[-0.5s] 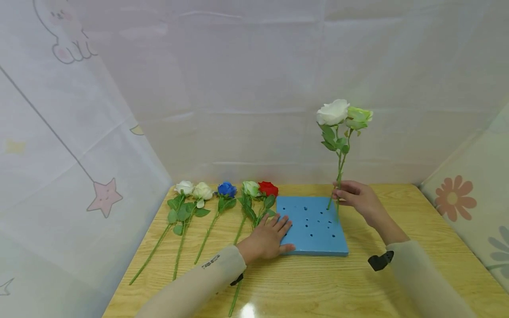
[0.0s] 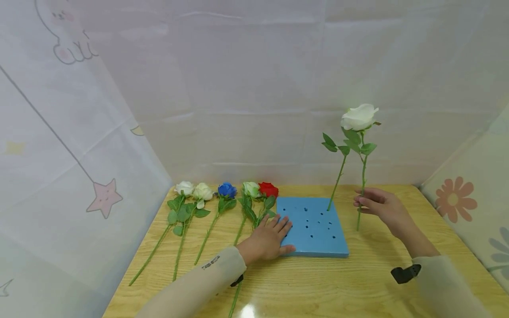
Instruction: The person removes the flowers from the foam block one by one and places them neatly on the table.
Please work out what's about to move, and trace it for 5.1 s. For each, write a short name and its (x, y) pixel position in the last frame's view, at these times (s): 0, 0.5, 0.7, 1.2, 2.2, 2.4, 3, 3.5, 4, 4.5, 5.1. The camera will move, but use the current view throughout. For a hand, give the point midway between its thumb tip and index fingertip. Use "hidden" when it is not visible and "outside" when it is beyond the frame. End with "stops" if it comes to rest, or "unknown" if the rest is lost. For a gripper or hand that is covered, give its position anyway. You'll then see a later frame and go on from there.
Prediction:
white rose: (364, 159) (387, 163) (395, 165) (405, 173) (387, 187) (378, 195) (355, 216) stops
right hand: (350, 196) (370, 203) (377, 205) (386, 212) (377, 218) (372, 223) (357, 234) (345, 204) (329, 189) (325, 189) (328, 183)

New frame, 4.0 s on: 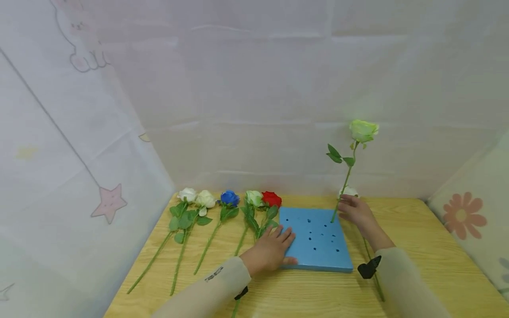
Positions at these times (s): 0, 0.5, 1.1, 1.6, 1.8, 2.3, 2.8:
light green rose: (352, 163) (352, 163) (358, 157) (375, 169) (388, 179) (396, 218) (390, 235)
right hand: (333, 199) (328, 199) (332, 194) (361, 207) (375, 218) (396, 255) (394, 265)

